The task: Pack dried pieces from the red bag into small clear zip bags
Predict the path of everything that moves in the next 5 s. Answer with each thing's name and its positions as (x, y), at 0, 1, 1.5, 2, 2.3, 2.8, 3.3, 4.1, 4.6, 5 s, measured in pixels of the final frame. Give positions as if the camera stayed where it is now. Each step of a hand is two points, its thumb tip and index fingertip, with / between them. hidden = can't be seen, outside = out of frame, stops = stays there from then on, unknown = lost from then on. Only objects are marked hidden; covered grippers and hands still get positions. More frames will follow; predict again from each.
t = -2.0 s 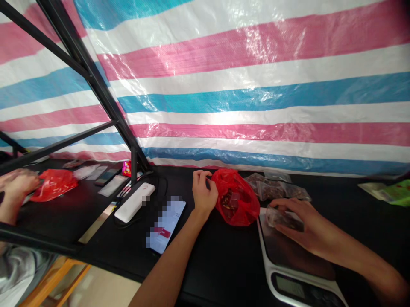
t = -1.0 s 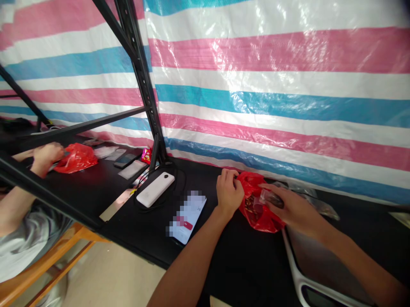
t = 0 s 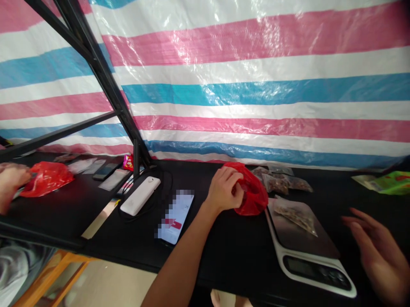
small clear zip bag: (295, 217) (294, 215) (268, 189) (262, 197) (260, 192) (257, 192) (262, 193) (266, 194) (267, 192) (270, 191)
left hand: (237, 186)/(244, 182) (247, 195)/(259, 190) (263, 194)/(262, 188) (258, 185)/(258, 187) (256, 183)/(257, 185) (251, 180)/(253, 188) (257, 185)/(258, 190) (259, 187)/(260, 191) (259, 187)/(259, 190) (261, 190)/(260, 194)
right hand: (347, 223)/(348, 207) (309, 220)/(305, 206) (268, 193)/(264, 171) (266, 192)/(258, 175) (262, 191)/(254, 178) (264, 187)/(264, 191) (264, 187)/(265, 193) (262, 188)/(261, 192) (262, 187)/(261, 190) (264, 189)/(264, 193)

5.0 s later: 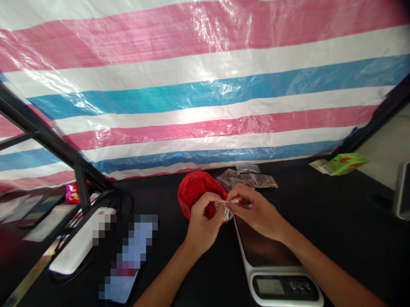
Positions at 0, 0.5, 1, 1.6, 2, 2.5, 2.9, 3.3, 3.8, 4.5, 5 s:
red plastic bag: (197, 192) (197, 192) (197, 192) (197, 192) (197, 192) (207, 202) (206, 205) (209, 205) (205, 203) (211, 202) (219, 204)
small clear zip bag: (226, 211) (248, 180) stops
small clear zip bag: hidden hidden hidden (262, 179) (211, 198) (191, 193) (187, 200) (179, 216) (180, 215) (186, 211) (191, 213)
small clear plastic scoop cup: hidden hidden hidden hidden hidden hidden hidden (216, 206) (209, 205) (219, 200) (229, 203)
left hand: (224, 203)/(224, 207) (216, 203)/(223, 195) (213, 205)/(222, 203) (201, 197)/(209, 197) (218, 203)/(210, 180) (194, 189)/(188, 176) (189, 195)/(188, 188) (197, 194)/(196, 192) (193, 191)/(192, 189) (198, 198)/(200, 185) (204, 205)/(209, 191)
right hand: (226, 202)/(228, 205) (251, 175)/(252, 176) (258, 172)/(257, 169) (264, 167)/(259, 163) (227, 220)/(213, 201) (221, 223)/(210, 201) (227, 213)/(223, 214) (248, 197)/(237, 192) (211, 207)/(210, 203) (226, 198)/(218, 197) (234, 198)/(228, 200)

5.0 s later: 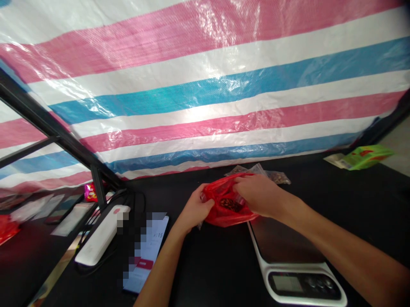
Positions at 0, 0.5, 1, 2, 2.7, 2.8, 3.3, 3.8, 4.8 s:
red plastic bag: (229, 201) (230, 204) (223, 197) (221, 196) (221, 195) (220, 196) (225, 197) stops
small clear zip bag: (202, 210) (203, 212) (202, 210) (204, 210) (202, 209) (198, 198) (205, 193) stops
small clear plastic scoop cup: (239, 200) (234, 203) (224, 194) (226, 195) (225, 195) (226, 193) (215, 186) (208, 192) (210, 193)
left hand: (214, 202)/(218, 188) (218, 201)/(220, 187) (213, 193)/(211, 182) (213, 188)/(211, 186) (210, 187)/(207, 183) (210, 188)/(201, 177) (209, 192)/(206, 174) (209, 194)/(206, 184) (210, 195)/(210, 190)
right hand: (244, 195)/(239, 197) (242, 200)/(238, 200) (232, 193)/(225, 190) (231, 196)/(227, 193) (233, 198)/(228, 194) (235, 196)/(229, 193) (221, 189)/(210, 184) (212, 197)/(201, 191) (212, 195)/(208, 191)

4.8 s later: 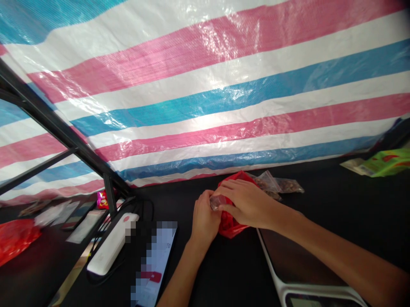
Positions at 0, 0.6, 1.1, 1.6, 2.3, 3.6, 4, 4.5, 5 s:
red plastic bag: (234, 206) (234, 206) (225, 204) (226, 203) (230, 209) (227, 204) (229, 208) stops
small clear zip bag: (214, 205) (206, 200) (192, 198) (192, 197) (202, 202) (201, 201) (208, 203) stops
small clear plastic scoop cup: (218, 202) (226, 185) (230, 198) (230, 193) (226, 199) (236, 199) (240, 203) (235, 206) (234, 203)
left hand: (218, 204)/(218, 199) (213, 194)/(212, 194) (203, 194)/(201, 195) (208, 193)/(202, 187) (217, 203)/(216, 202) (217, 199)/(208, 199) (217, 210)/(212, 202) (219, 210)/(215, 201) (221, 210)/(217, 201)
right hand: (220, 205)/(216, 200) (230, 189)/(221, 185) (234, 202)/(226, 200) (236, 192)/(228, 186) (231, 199)/(227, 195) (240, 197)/(235, 196) (241, 202)/(237, 200) (237, 209)/(231, 200) (236, 206)/(230, 199)

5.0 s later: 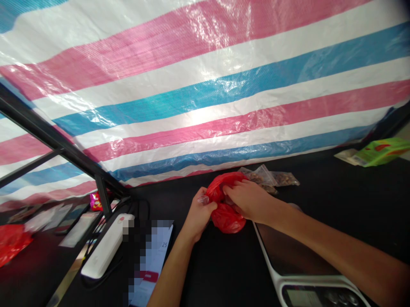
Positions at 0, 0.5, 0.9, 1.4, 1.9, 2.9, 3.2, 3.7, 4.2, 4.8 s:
red plastic bag: (227, 204) (227, 201) (225, 203) (229, 205) (224, 204) (230, 201) (221, 194) (223, 205) stops
small clear zip bag: (203, 200) (203, 200) (203, 202) (205, 203) (199, 201) (196, 200) (191, 193) (208, 196) stops
small clear plastic scoop cup: (230, 198) (230, 195) (229, 192) (227, 199) (227, 201) (229, 198) (226, 193) (217, 193) (213, 198) (211, 193)
left hand: (217, 206)/(213, 198) (218, 205)/(213, 196) (215, 208)/(211, 200) (216, 210)/(215, 200) (209, 206)/(209, 198) (212, 206)/(209, 194) (203, 188)/(194, 182) (215, 198)/(210, 181) (216, 199)/(211, 195) (218, 197)/(214, 193)
right hand: (233, 202)/(226, 195) (231, 201)/(225, 198) (237, 196)/(226, 190) (231, 201)/(224, 197) (233, 203)/(226, 199) (237, 200)/(230, 196) (233, 196)/(232, 195) (220, 197)/(214, 193) (221, 200)/(207, 200) (217, 194)/(209, 187)

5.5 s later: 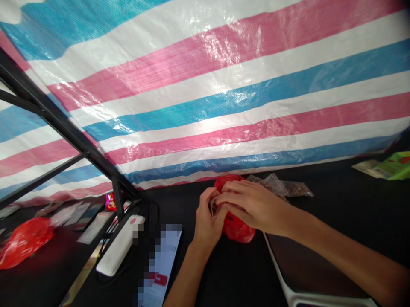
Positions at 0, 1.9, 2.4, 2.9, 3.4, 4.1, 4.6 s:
small clear zip bag: (214, 206) (289, 240) (281, 233) (233, 204) (234, 209) (234, 209) (233, 205)
left hand: (225, 204)/(214, 189) (224, 211)/(231, 216) (235, 213)/(240, 213) (241, 203)/(244, 204) (236, 201)/(239, 204) (235, 201)/(236, 201) (229, 198)/(230, 198)
right hand: (226, 204)/(216, 204) (283, 207)/(287, 212) (272, 217)/(274, 218) (242, 194)/(241, 194) (242, 202)/(245, 205) (238, 200)/(242, 205) (238, 200)/(239, 204)

